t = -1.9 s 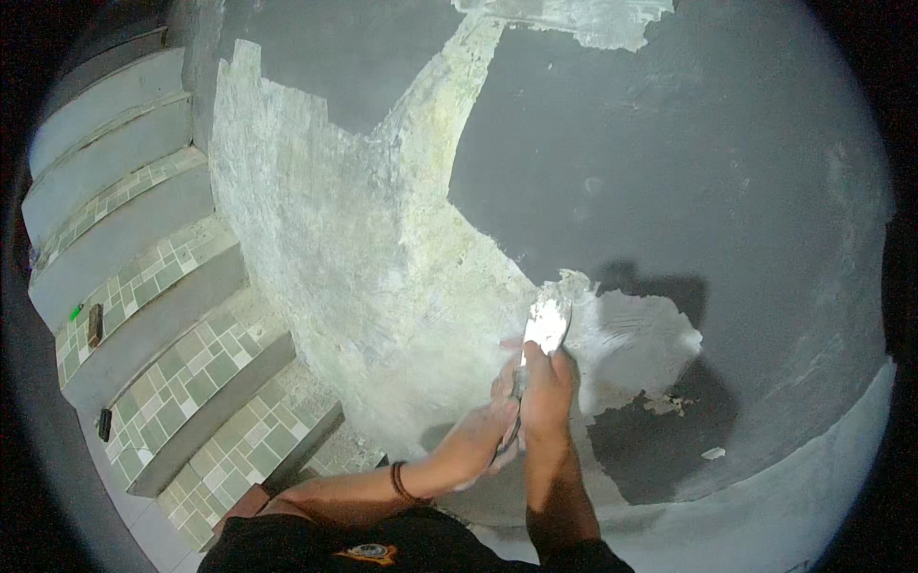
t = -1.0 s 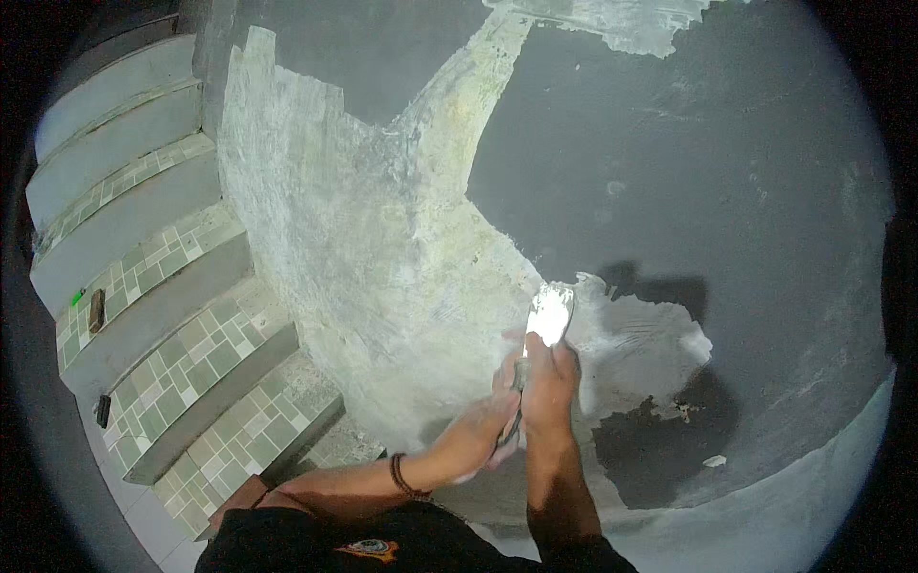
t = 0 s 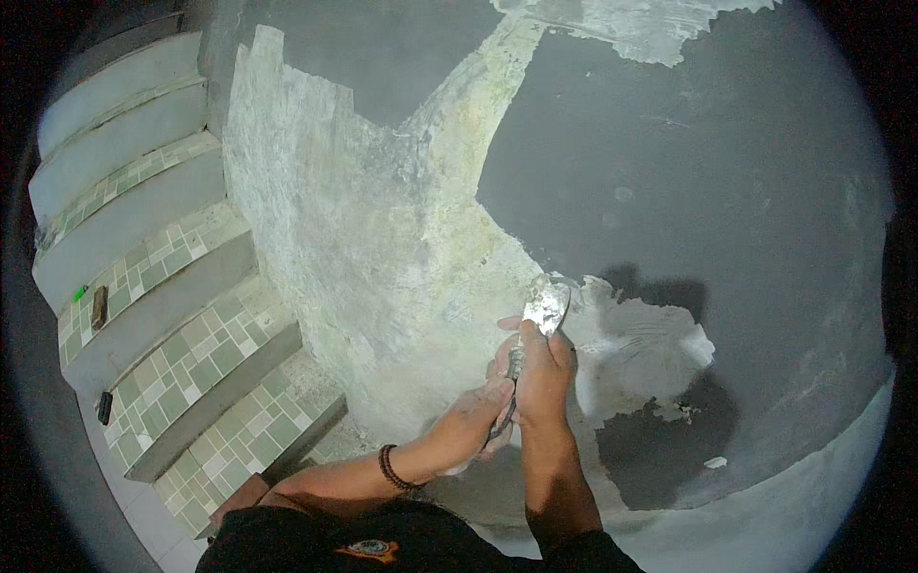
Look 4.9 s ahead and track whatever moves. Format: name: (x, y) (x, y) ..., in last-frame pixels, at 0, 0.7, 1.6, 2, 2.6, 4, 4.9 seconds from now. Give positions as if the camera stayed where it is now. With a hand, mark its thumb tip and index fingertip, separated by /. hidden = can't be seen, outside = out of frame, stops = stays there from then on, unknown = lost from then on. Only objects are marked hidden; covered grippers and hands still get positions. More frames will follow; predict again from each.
metal paint scraper: (529, 341) (522, 348) (514, 338) (508, 331) (508, 318) (492, 319) (501, 331)
left hand: (502, 384)/(510, 421) (497, 382)/(507, 417) (491, 374)/(489, 411) (481, 371)/(479, 407) (479, 366)/(478, 400) (467, 347)/(468, 387) (480, 370)/(475, 398)
right hand: (527, 331)/(506, 335) (519, 325)/(501, 328) (512, 316)/(493, 319) (509, 311)/(489, 314) (509, 308)/(490, 309) (495, 292)/(475, 296) (505, 306)/(485, 309)

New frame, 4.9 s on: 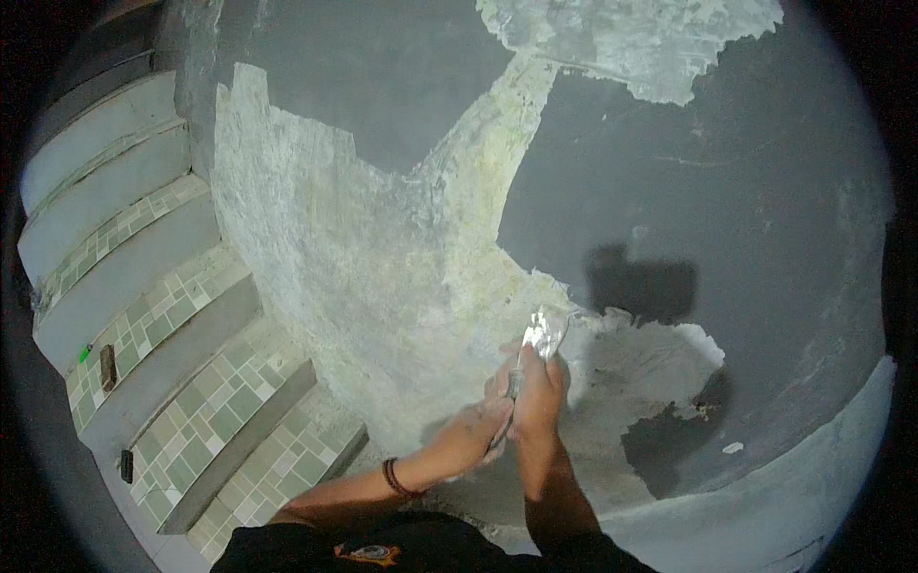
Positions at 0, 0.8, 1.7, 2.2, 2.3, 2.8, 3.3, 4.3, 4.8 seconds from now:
metal paint scraper: (528, 361) (540, 352) (560, 362) (554, 378) (558, 366) (551, 381) (547, 362) (660, 461) (648, 454)
left hand: (514, 401)/(510, 426) (518, 403)/(517, 431) (535, 407)/(535, 435) (535, 414)/(532, 443) (535, 413)/(532, 443) (531, 411)/(529, 441) (525, 401)/(526, 437) (604, 375)/(631, 338) (580, 342)/(577, 288)
right hand: (529, 337)/(510, 342) (541, 342)/(522, 345) (557, 350)/(536, 355) (554, 357)/(534, 360) (555, 357)/(534, 359) (556, 351)/(534, 355) (553, 351)/(530, 354) (667, 457)/(656, 449) (657, 449)/(641, 445)

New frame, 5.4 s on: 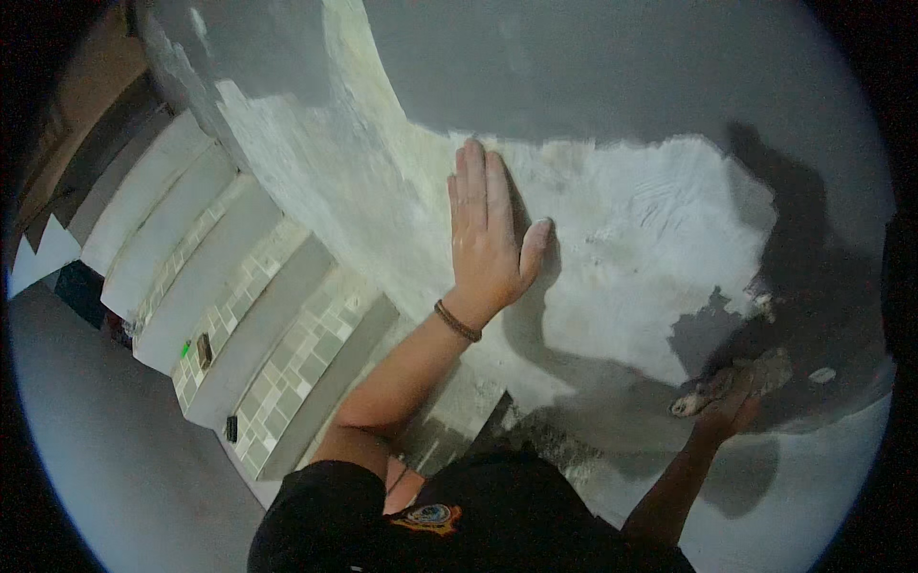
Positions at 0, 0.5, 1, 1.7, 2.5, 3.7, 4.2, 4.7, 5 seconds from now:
metal paint scraper: (736, 382) (706, 403) (693, 457) (667, 514) (683, 493) outside (708, 528) (717, 479) (711, 454)
large gray paint flake: hidden hidden hidden hidden (760, 263) (784, 269) (780, 276) (725, 248) (760, 278)
left hand: (541, 223)/(492, 160) (532, 237)/(511, 172) (603, 224)/(579, 139) (678, 242)/(745, 218) (737, 233)/(771, 246) (752, 240)/(780, 256) (747, 253)/(772, 259) (700, 246)/(720, 242) (726, 275)/(759, 232)
right hand: (744, 377)/(735, 365) (715, 386)/(698, 383) (683, 446)/(694, 433) (669, 501)/(663, 503) (680, 483)/(685, 471) outside (716, 515)/(714, 508) (720, 465)/(718, 458) (713, 439)/(706, 435)

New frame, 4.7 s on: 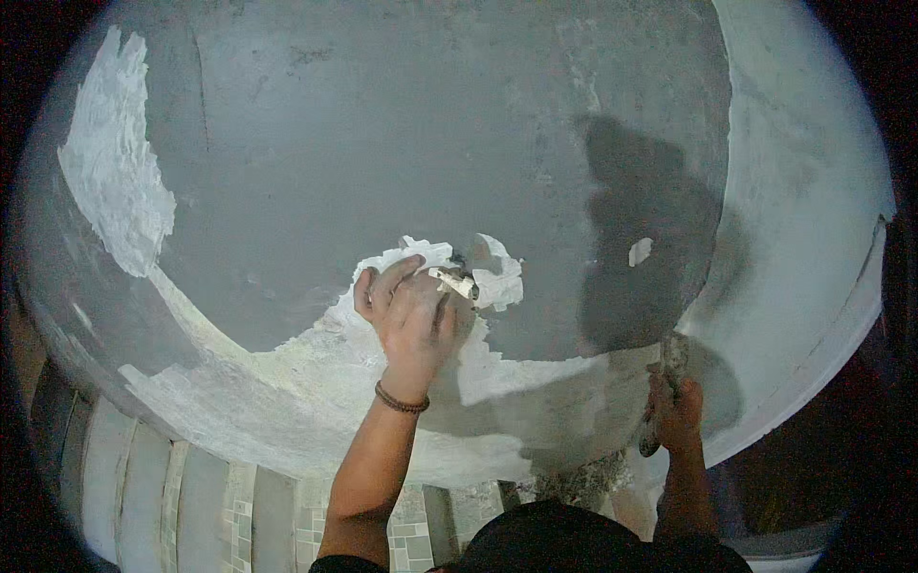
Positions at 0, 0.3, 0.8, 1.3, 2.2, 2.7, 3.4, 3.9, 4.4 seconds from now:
metal paint scraper: (664, 387) (635, 381) (632, 393) (619, 394) (605, 391) (588, 391) (498, 377) (423, 355) (411, 343)
large gray paint flake: (459, 281) (491, 273) (457, 282) (447, 335) hidden hidden hidden hidden hidden
left hand: (445, 295)/(446, 283) (474, 294)/(452, 257) (450, 291)/(446, 266) (439, 348)/(439, 314) (368, 309)/(337, 278) (353, 299)/(338, 287) (440, 392)/(451, 388) (438, 400)/(456, 384) (434, 393)/(451, 388)
right hand: (653, 378)/(649, 376) (621, 373)/(619, 375) (620, 386)/(616, 382) (607, 390)/(608, 393) (591, 389)/(594, 383) (575, 387)/(572, 384) (488, 367)/(471, 369) (407, 346)/(398, 352) (390, 333)/(394, 346)

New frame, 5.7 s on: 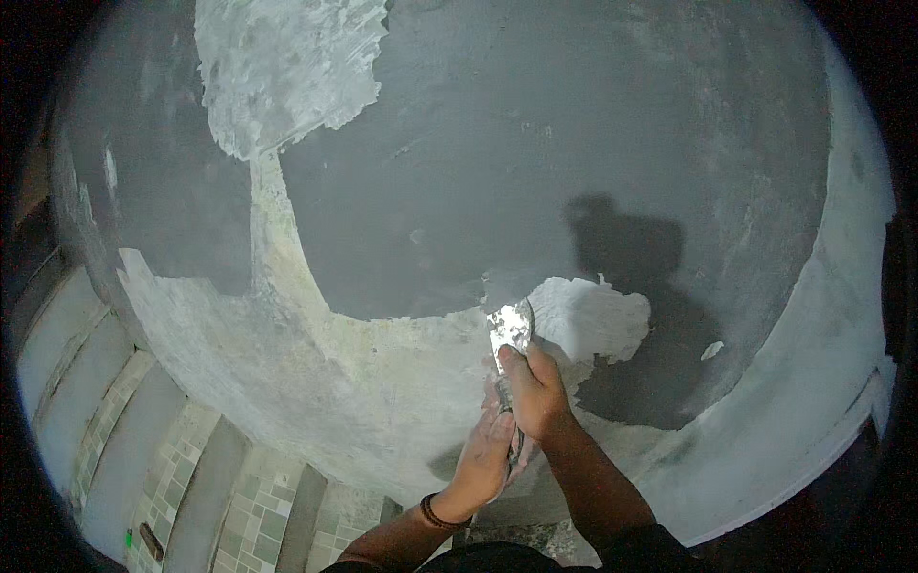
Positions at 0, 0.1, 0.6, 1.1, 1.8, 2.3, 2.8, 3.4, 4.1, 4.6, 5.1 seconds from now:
metal paint scraper: (508, 370) (503, 370) (500, 370) (501, 374) (503, 355) (500, 354) (499, 377) (490, 376) (495, 352) (492, 362) (494, 375)
left hand: (503, 423)/(516, 416) (503, 426)/(512, 412) (502, 422)/(508, 403) (503, 413)/(504, 385) (507, 407)/(485, 370) (507, 408)/(486, 367) (520, 420)/(487, 371) (500, 420)/(479, 378) (522, 429)/(477, 375) (506, 407)/(470, 362) (497, 423)/(490, 389)
right hand: (503, 355)/(497, 350) (500, 356)/(490, 362) (494, 356)/(484, 368) (494, 350)/(478, 363) (492, 342)/(479, 357) (492, 340)/(476, 354) (487, 357)/(474, 368) (479, 354)/(469, 365) (482, 348)/(472, 355) (483, 347)/(471, 359) (476, 357)/(467, 372)

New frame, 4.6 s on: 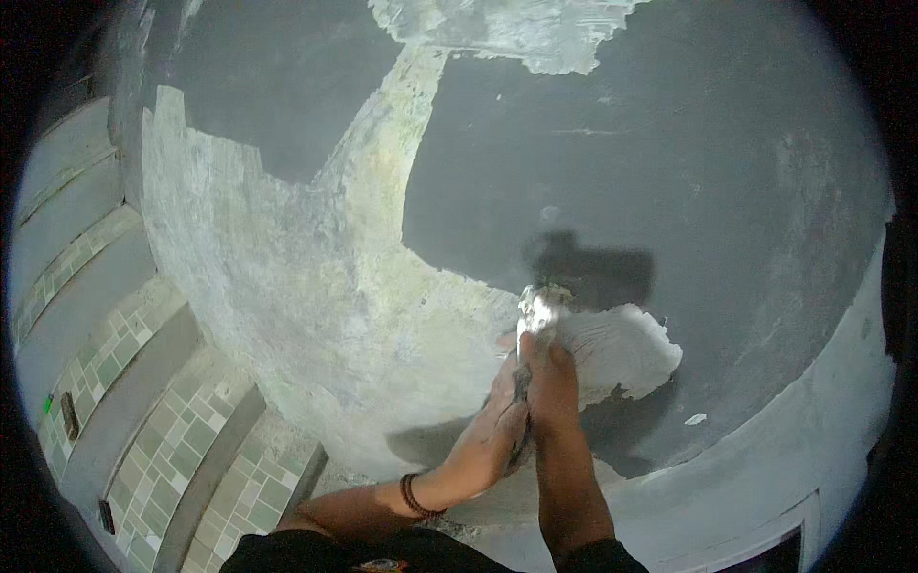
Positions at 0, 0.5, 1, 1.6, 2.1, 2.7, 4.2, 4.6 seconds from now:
left hand: (530, 404)/(510, 350) (511, 416)/(506, 381) (504, 411)/(489, 368) (501, 408)/(494, 372) (502, 413)/(504, 389) (510, 408)/(486, 363) (505, 398)/(517, 391) (506, 401)/(502, 369)
right hand: (525, 339)/(505, 346) (516, 346)/(496, 357) (508, 350)/(487, 355) (511, 339)/(485, 350) (513, 345)/(487, 351) (509, 341)/(495, 347) (511, 331)/(493, 338) (510, 330)/(492, 339)

